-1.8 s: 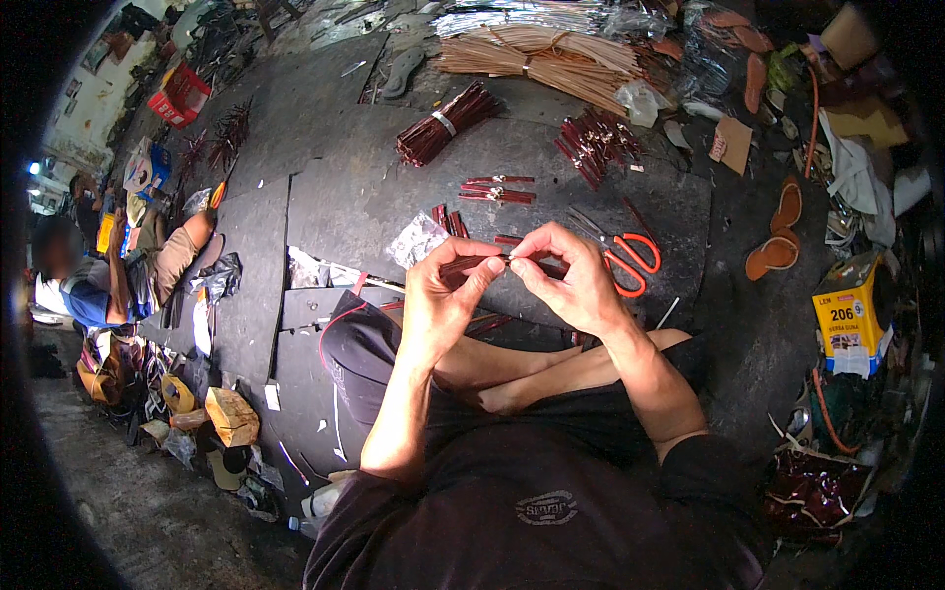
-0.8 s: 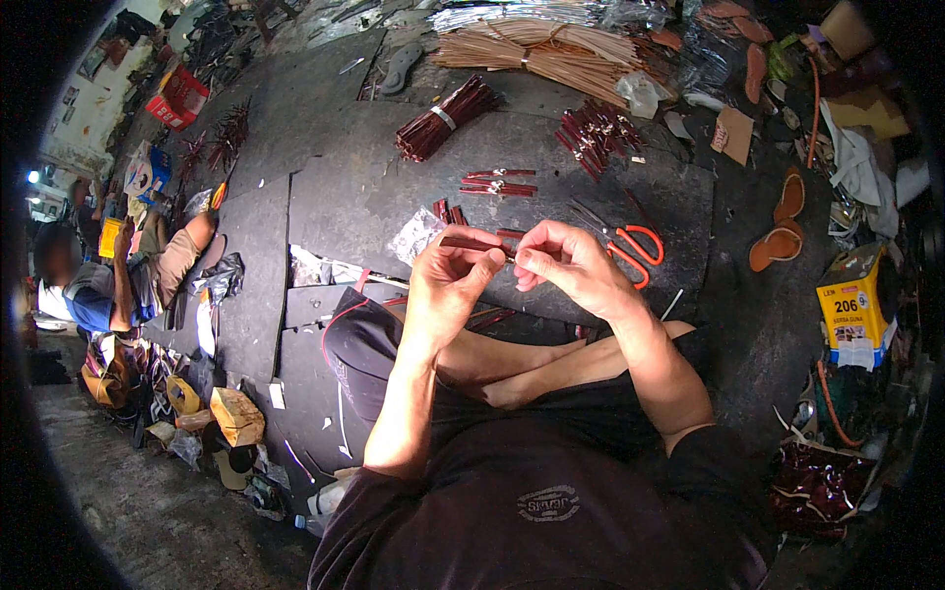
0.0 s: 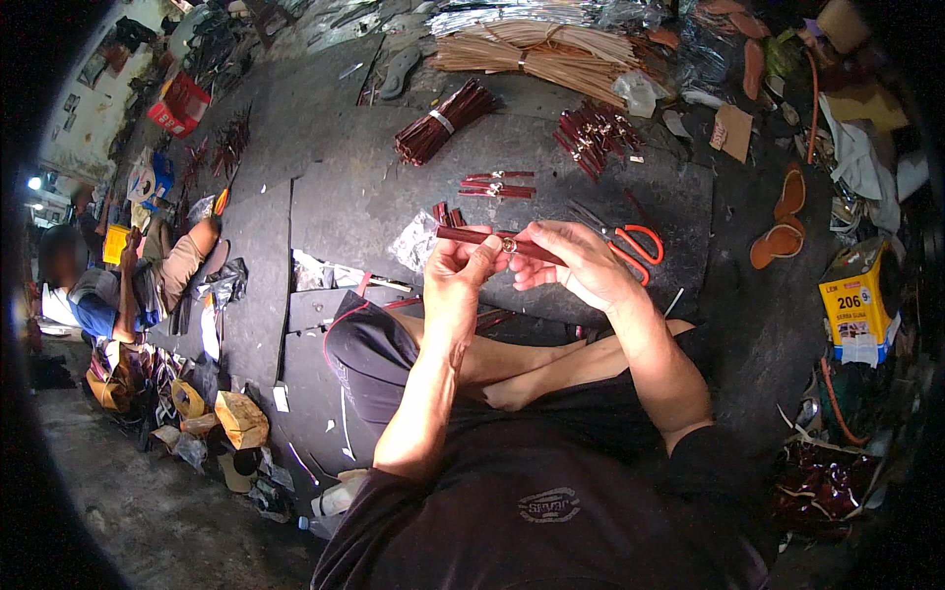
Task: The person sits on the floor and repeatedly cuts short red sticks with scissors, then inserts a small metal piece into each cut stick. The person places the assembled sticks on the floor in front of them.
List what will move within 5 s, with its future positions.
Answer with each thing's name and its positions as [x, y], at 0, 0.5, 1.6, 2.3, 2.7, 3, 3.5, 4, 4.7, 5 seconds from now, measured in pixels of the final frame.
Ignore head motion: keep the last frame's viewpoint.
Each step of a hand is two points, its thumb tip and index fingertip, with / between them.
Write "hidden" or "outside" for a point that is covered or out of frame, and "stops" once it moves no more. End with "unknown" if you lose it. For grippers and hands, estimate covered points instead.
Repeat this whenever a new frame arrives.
dark red strip with metal buckle: [502, 243] [505, 244] [500, 245] [499, 243] [509, 258] [507, 260] [508, 261] [487, 255] stops
left hand: [492, 240]/[488, 229] [493, 242]/[494, 239] [485, 235]/[493, 247] [483, 246]/[487, 230] [494, 260]/[495, 246] [500, 264]/[499, 249] [504, 263]/[501, 253] [490, 260]/[490, 248] [483, 252]/[477, 235] [477, 258]/[467, 234]
right hand: [536, 229]/[517, 245] [525, 243]/[520, 248] [521, 258]/[516, 245] [529, 256]/[532, 240] [530, 268]/[527, 250] [524, 266]/[524, 258] [520, 261]/[523, 258] [510, 269]/[518, 254] stops

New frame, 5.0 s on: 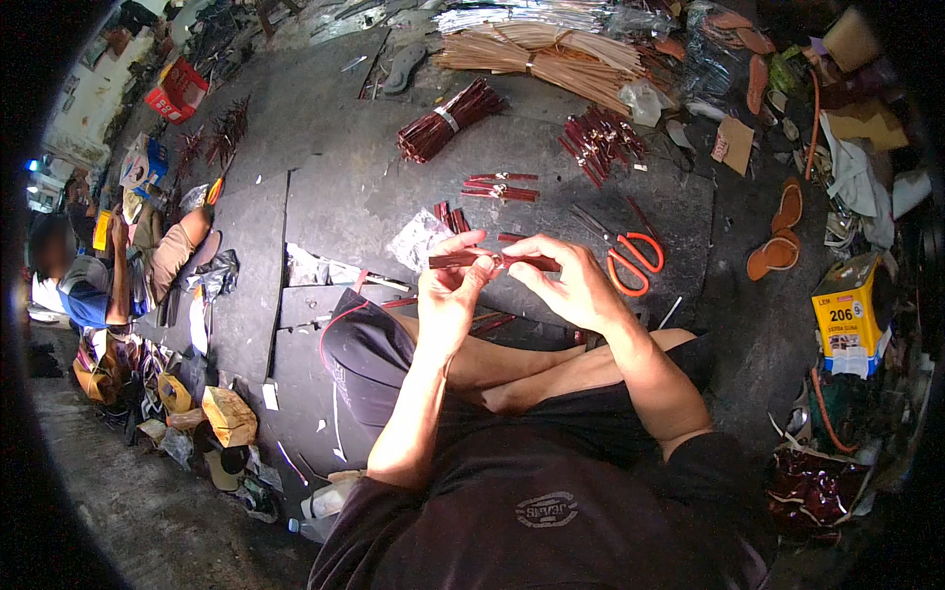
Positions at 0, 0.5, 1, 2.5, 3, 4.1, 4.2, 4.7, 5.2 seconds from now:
dark red strip with metal buckle: [495, 261] [500, 244] [500, 219] [499, 194] stops
dark red strip: hidden hidden hidden [494, 243] [525, 244] [523, 251] [525, 240] [526, 253] [531, 253]
left hand: [486, 260]/[476, 235] [440, 247]/[447, 235] [403, 221]/[421, 210] [462, 265]/[458, 267] [489, 233]/[494, 231] [476, 229]/[476, 211] [475, 227]/[477, 212] [485, 241]/[485, 238] [529, 289]/[523, 253]
right hand: [519, 272]/[510, 252] [565, 233]/[546, 227] [557, 227]/[545, 222] [509, 264]/[513, 258] [562, 254]/[560, 250] [570, 265]/[563, 278] [576, 253]/[568, 263] [562, 253]/[560, 256] [564, 256]/[563, 260]

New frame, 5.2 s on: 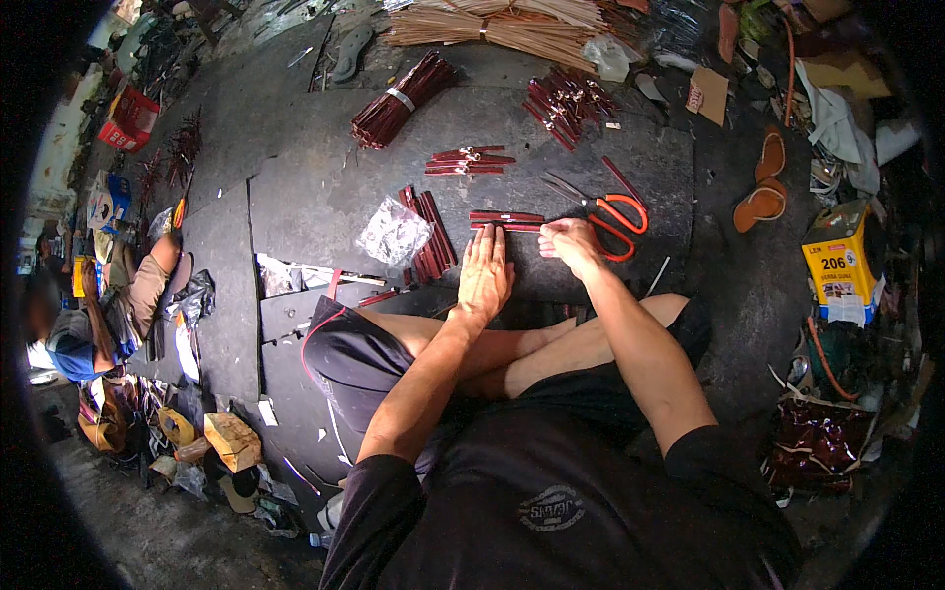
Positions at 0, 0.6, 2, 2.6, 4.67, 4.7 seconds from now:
orange-handled scissors: [600, 209] [600, 209] [550, 257] [548, 256] [558, 263] [558, 262]
right hand: [541, 226]/[542, 230] [552, 200]/[561, 211] [563, 217]/[545, 292] [558, 220]/[545, 292] [579, 214]/[556, 300] [577, 214]/[555, 300]

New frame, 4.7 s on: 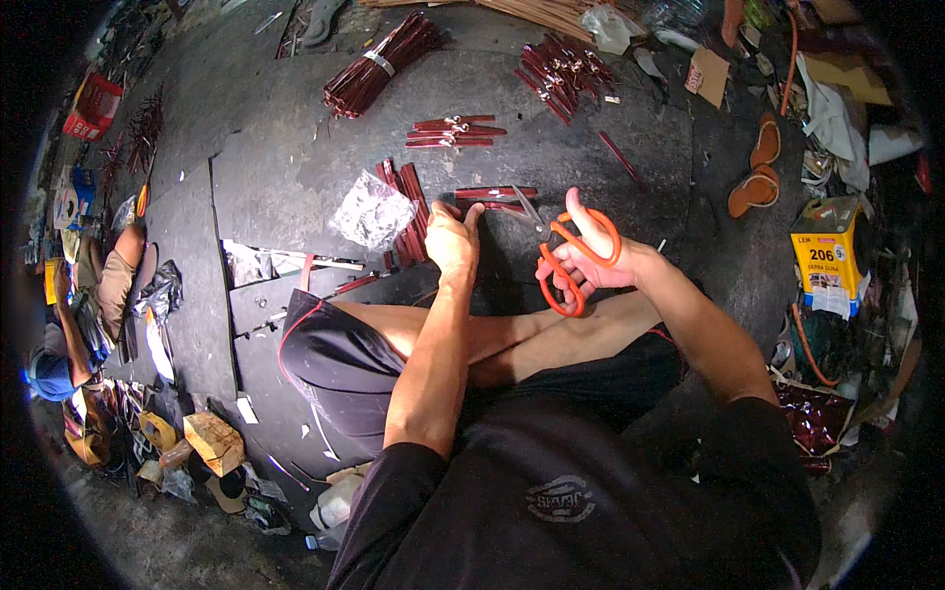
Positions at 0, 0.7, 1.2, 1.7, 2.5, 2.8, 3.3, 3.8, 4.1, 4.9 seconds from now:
dark red strip: [493, 205] [492, 203] [492, 199] [494, 202] [313, 169] [304, 192] [356, 181] [363, 183] [359, 189] [423, 228]
orange-handled scissors: [558, 245] [554, 235] [537, 211] [531, 210] [598, 204] [600, 182] stops
left hand: [481, 207]/[452, 215] [481, 204]/[452, 213] [536, 233]/[558, 244] [531, 227]/[550, 240] [282, 163]/[292, 164] [276, 197]/[286, 201] [329, 174]/[338, 173] [333, 172]/[344, 173] [330, 178]/[342, 183] [430, 188]/[446, 200]
right hand: [577, 192]/[549, 281] [570, 186]/[547, 274] [538, 153]/[546, 256] [526, 159]/[545, 241] [575, 216]/[616, 191] [562, 189]/[576, 171] [368, 205]/[368, 189] [374, 204]/[372, 195] [373, 194]/[375, 189] [448, 196]/[440, 186]

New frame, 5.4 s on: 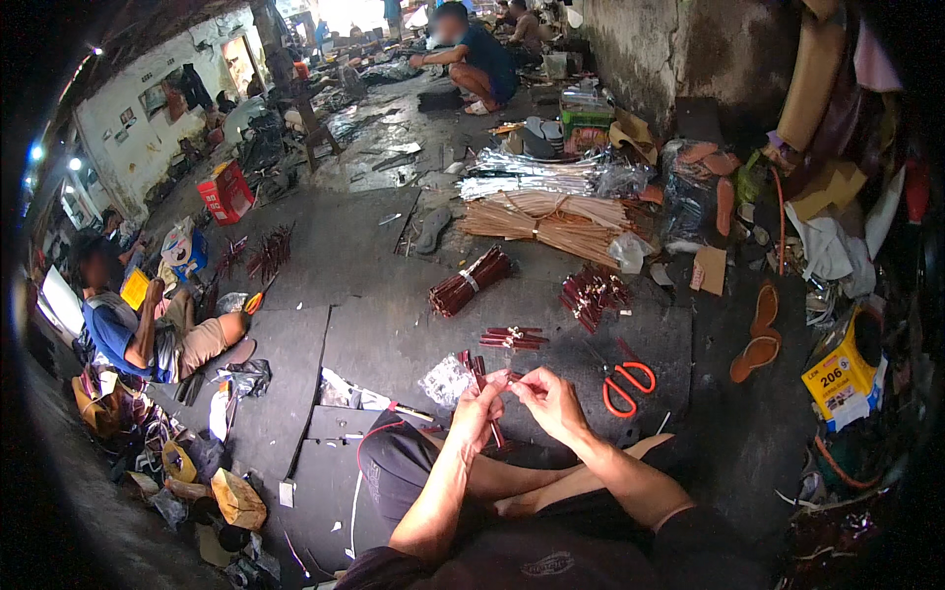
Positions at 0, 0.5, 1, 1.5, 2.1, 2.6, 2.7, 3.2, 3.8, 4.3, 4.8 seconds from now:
dark red strip: [489, 409] [503, 419] [518, 418] [518, 419] [505, 397] [485, 387] [485, 388] [506, 379] [513, 382] [519, 378] [520, 378]
small metal buckle: [512, 383] [518, 399] [530, 390] [530, 394] [538, 387] [522, 398] [518, 401] [530, 383] [527, 387] stops
left hand: [502, 382]/[507, 374] [509, 390]/[516, 398] [518, 387]/[528, 392] [516, 390]/[529, 395] [511, 387]/[521, 390] [473, 369]/[482, 356] [477, 369]/[486, 359] [489, 374]/[504, 366] [500, 382]/[509, 371] [523, 396]/[509, 373] [523, 397]/[509, 374]
right hand: [519, 387]/[524, 386] [522, 412]/[521, 377] [533, 409]/[538, 378] [541, 402]/[541, 384] [547, 389]/[545, 383] [538, 396]/[532, 390] [533, 398]/[527, 393] [545, 389]/[540, 383] [540, 391]/[537, 385] stops

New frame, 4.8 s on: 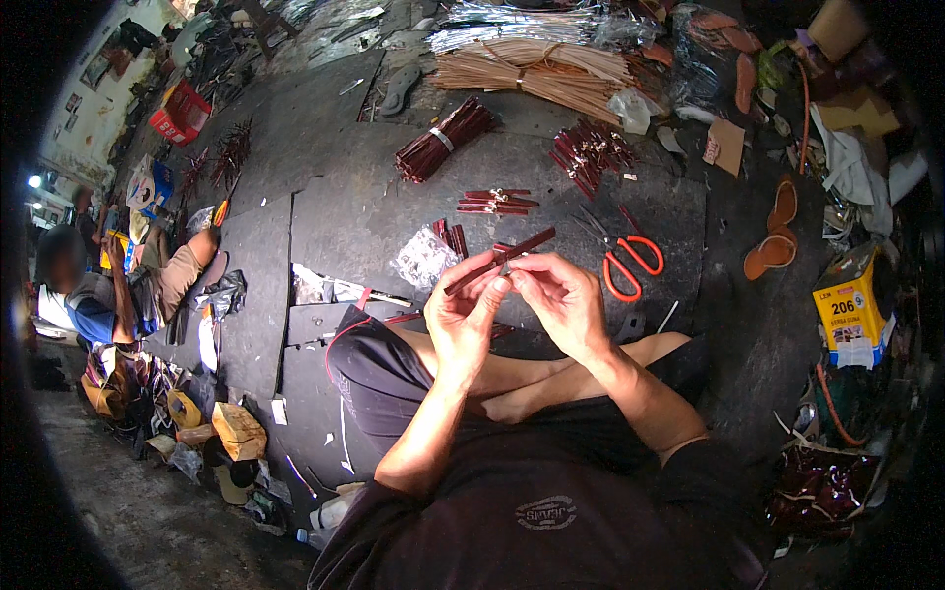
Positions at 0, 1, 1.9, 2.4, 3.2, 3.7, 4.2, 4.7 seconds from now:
dark red strip: [501, 260] [503, 279] [513, 261] [507, 271] [513, 257] [503, 275] [500, 296] [511, 292]
small metal buckle: [503, 268] [503, 279] [507, 272] [508, 277] [509, 269] [504, 281] [505, 298] [504, 292]
left hand: [504, 284]/[485, 255] [505, 293]/[495, 262] [503, 285]/[498, 254] [504, 291]/[497, 265] [510, 285]/[496, 256] [504, 293]/[499, 271] [501, 310]/[502, 287] [493, 303]/[490, 284]
right hand: [520, 278]/[516, 265] [520, 293]/[518, 282] [524, 280]/[523, 266] [525, 287]/[530, 270] [526, 280]/[522, 263] [523, 282]/[514, 274] [518, 302]/[525, 283] [517, 299]/[526, 282]

